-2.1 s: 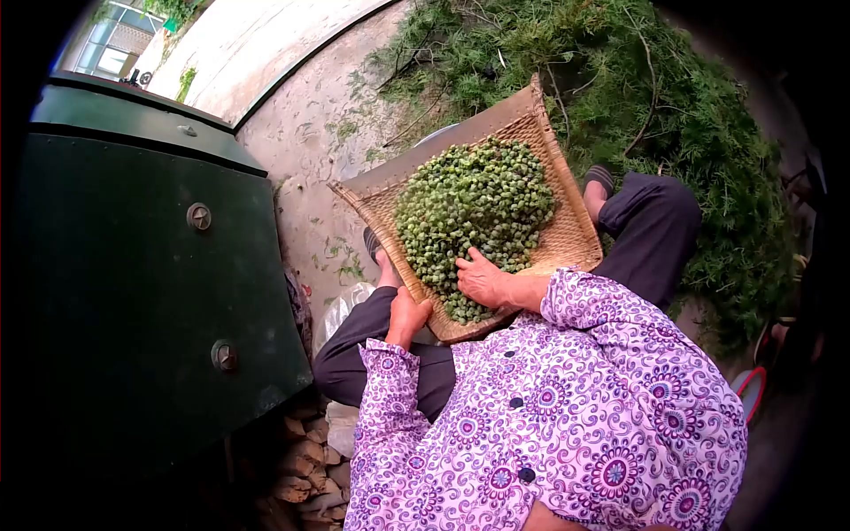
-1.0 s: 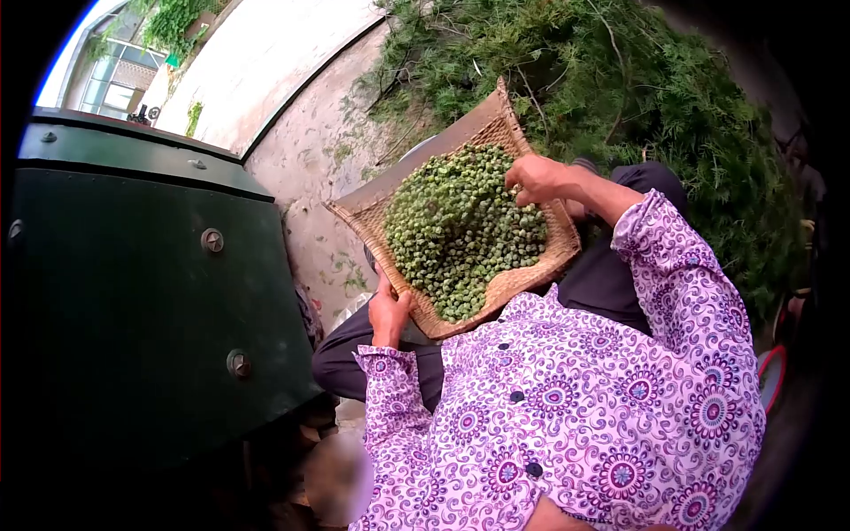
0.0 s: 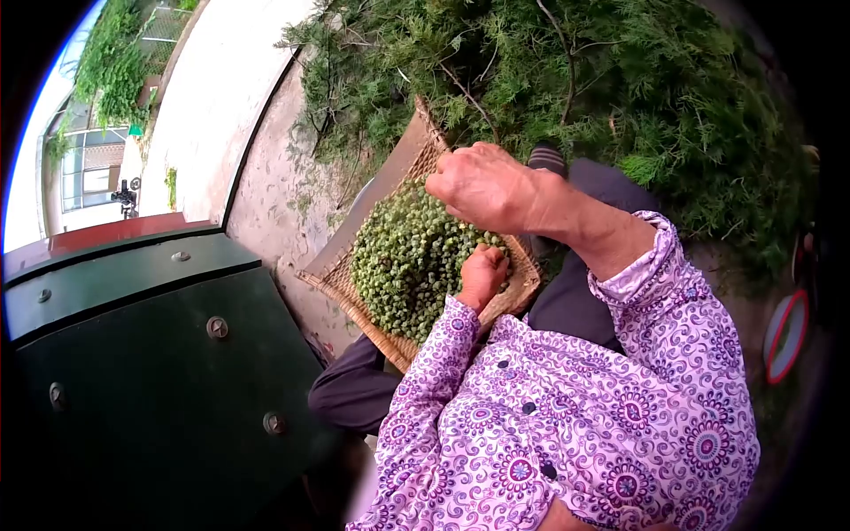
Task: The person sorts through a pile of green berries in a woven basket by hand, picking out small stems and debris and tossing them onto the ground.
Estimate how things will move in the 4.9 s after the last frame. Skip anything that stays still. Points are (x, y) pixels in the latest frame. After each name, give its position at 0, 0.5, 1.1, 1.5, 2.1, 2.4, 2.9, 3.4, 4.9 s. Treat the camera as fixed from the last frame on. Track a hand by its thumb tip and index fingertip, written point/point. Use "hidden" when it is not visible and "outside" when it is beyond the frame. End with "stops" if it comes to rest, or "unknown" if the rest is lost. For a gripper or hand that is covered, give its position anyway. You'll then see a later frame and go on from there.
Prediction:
left hand: (504, 264)/(499, 264) (436, 285)/(435, 273) (446, 257)/(446, 257) (426, 272)/(426, 271) (419, 287)/(414, 280) (464, 281)/(462, 270) (473, 264)/(457, 251) (445, 294)/(444, 292) (383, 317)/(382, 314)
right hand: (458, 197)/(458, 189) (451, 213)/(449, 193) (456, 206)/(456, 194) (449, 256)/(438, 229) (452, 292)/(459, 271) (431, 282)/(440, 261) (438, 288)/(442, 266) (438, 286)/(439, 267) (458, 290)/(453, 284)

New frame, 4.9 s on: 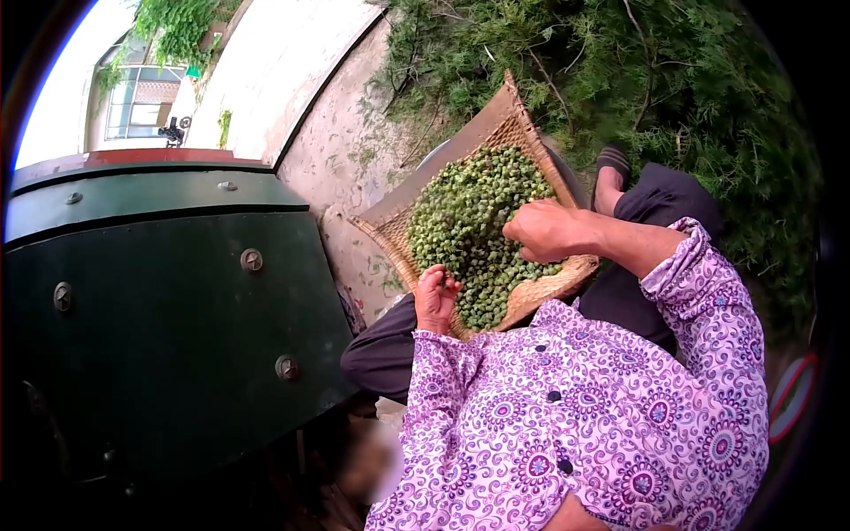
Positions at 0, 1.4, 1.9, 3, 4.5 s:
left hand: (441, 270)/(440, 267) (506, 292)/(509, 292) (475, 250)/(470, 247) (509, 251)/(509, 248) (495, 242)/(494, 241)
right hand: (533, 246)/(529, 241) (531, 260)/(525, 257) (532, 260)/(536, 247) (516, 242)/(505, 235) (552, 210)/(543, 204)

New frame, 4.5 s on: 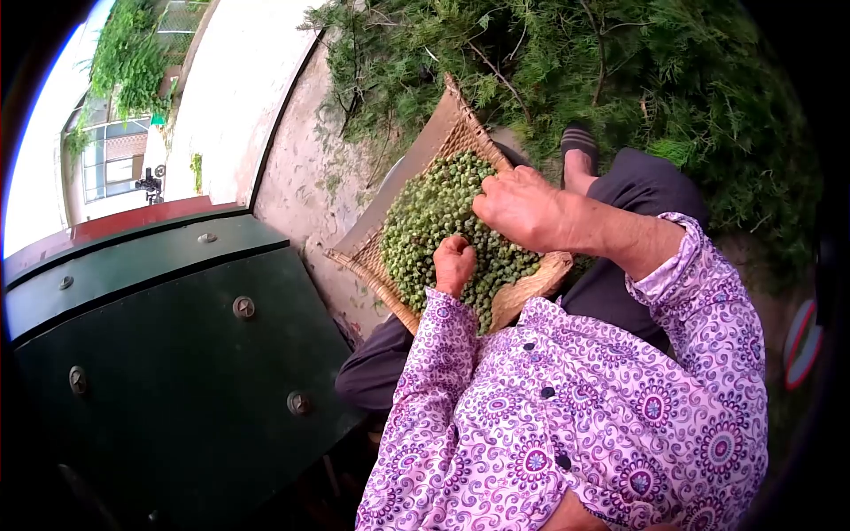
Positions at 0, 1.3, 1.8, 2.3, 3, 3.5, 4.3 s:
small bunch of green stems: hidden (481, 279) (451, 297) hidden hidden hidden (465, 287)
left hand: (468, 250)/(467, 249) (472, 263)/(472, 256) (442, 281)/(443, 282) (461, 243)/(461, 253) (464, 274)/(455, 284) (471, 285)/(467, 288) (457, 268)/(457, 272)
right hand: (510, 218)/(501, 213) (491, 259)/(471, 238) (469, 248)/(459, 228) (461, 251)/(451, 229) (464, 248)/(457, 228) (475, 255)/(468, 251) (477, 277)/(482, 270)

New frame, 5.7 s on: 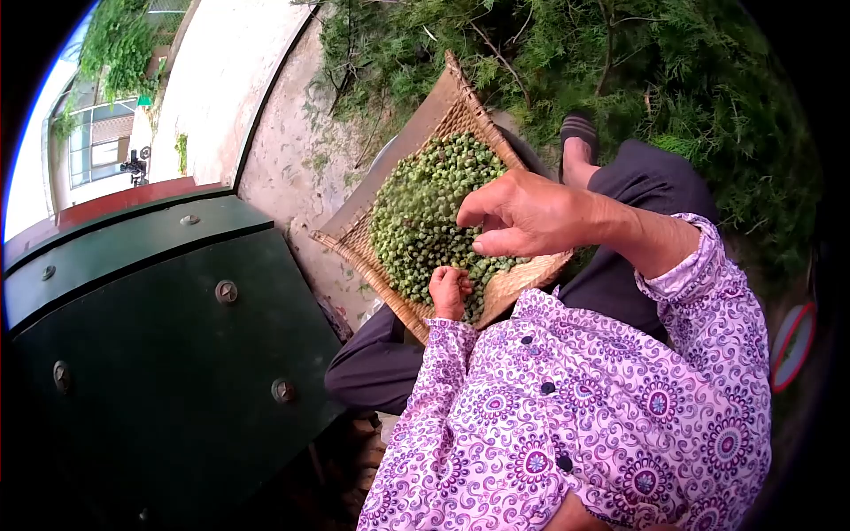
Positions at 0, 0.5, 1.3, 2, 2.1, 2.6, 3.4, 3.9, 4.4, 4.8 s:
small bunch of green stems: hidden hidden hidden hidden hidden (465, 249) (446, 263) (437, 270) (442, 298) (434, 298)
left hand: (458, 268)/(455, 269) (456, 257)/(456, 254) (457, 261)/(458, 265) (469, 244)/(468, 243) (472, 249)/(472, 251) (461, 252)/(461, 255) (445, 236)/(435, 235) (430, 248)/(432, 251) (421, 295)/(422, 293) (415, 283)/(420, 278)
right hand: (482, 244)/(470, 221) (478, 247)/(473, 229) (477, 250)/(469, 232) (477, 246)/(467, 230) (481, 240)/(471, 221) (479, 254)/(463, 247) (498, 229)/(499, 222) (494, 221)/(478, 206) (457, 291)/(452, 291) (453, 271)/(453, 235)

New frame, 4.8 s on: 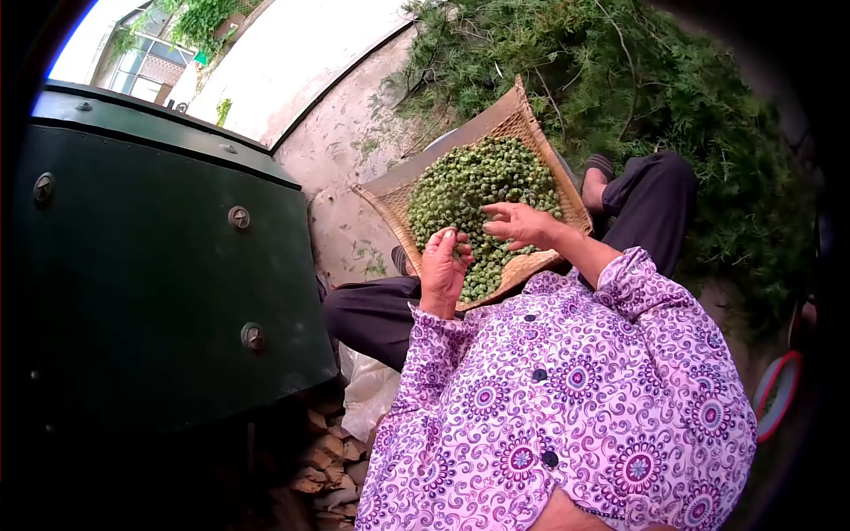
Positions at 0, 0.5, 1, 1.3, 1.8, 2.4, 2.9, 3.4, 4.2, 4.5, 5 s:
small bunch of green stems: (460, 252) (480, 245) hidden hidden hidden hidden hidden hidden hidden hidden hidden
left hand: (448, 232)/(453, 230) (453, 229)/(482, 234) (345, 189)/(367, 184) (339, 181)/(362, 179) (334, 170)/(357, 166) (371, 168)/(389, 170) (424, 183)/(430, 187) (471, 209)/(471, 203) (459, 241)/(463, 236) (450, 226)/(451, 226) (452, 213)/(450, 197)
right hand: (486, 227)/(487, 209) (485, 249)/(480, 247) (583, 119)/(576, 129) (469, 274)/(462, 264) (469, 272)/(474, 269) (496, 281)/(497, 277) (503, 252)/(503, 253) (471, 204)/(467, 204) (516, 200)/(521, 198) (502, 221)/(508, 213) (539, 129)/(534, 128)

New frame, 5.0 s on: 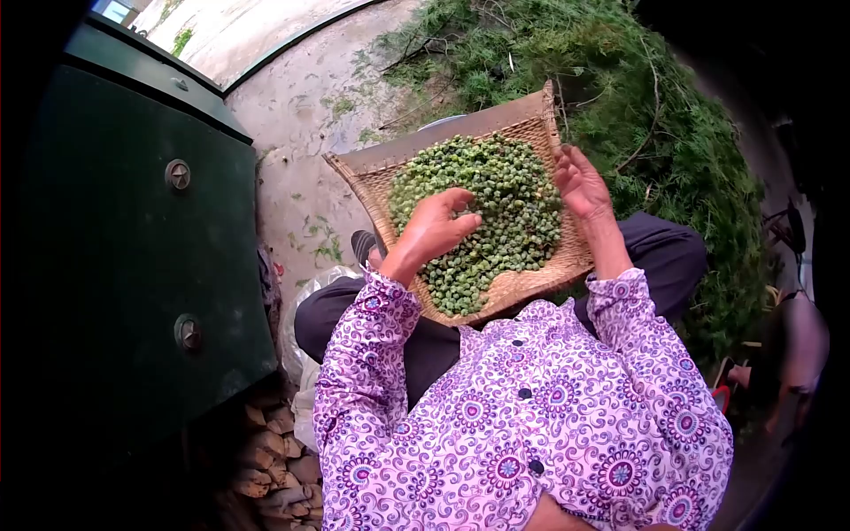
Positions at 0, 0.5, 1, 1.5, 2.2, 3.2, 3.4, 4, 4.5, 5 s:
left hand: (478, 220)/(468, 197) (445, 188)/(440, 177) (441, 184)/(437, 174) (448, 193)/(445, 184) (483, 227)/(478, 221) (471, 233)/(465, 219) (471, 234)/(465, 219) (473, 239)/(467, 224) (474, 242)/(467, 225) (476, 248)/(469, 233)
right hand: (574, 150)/(566, 147) (491, 246)/(490, 236) (469, 260)/(474, 251) (478, 249)/(478, 244) (486, 232)/(486, 231) (478, 276)/(480, 273) (494, 269)/(499, 260) (527, 246)/(526, 240) (485, 271)/(490, 249) (476, 286)/(483, 261)

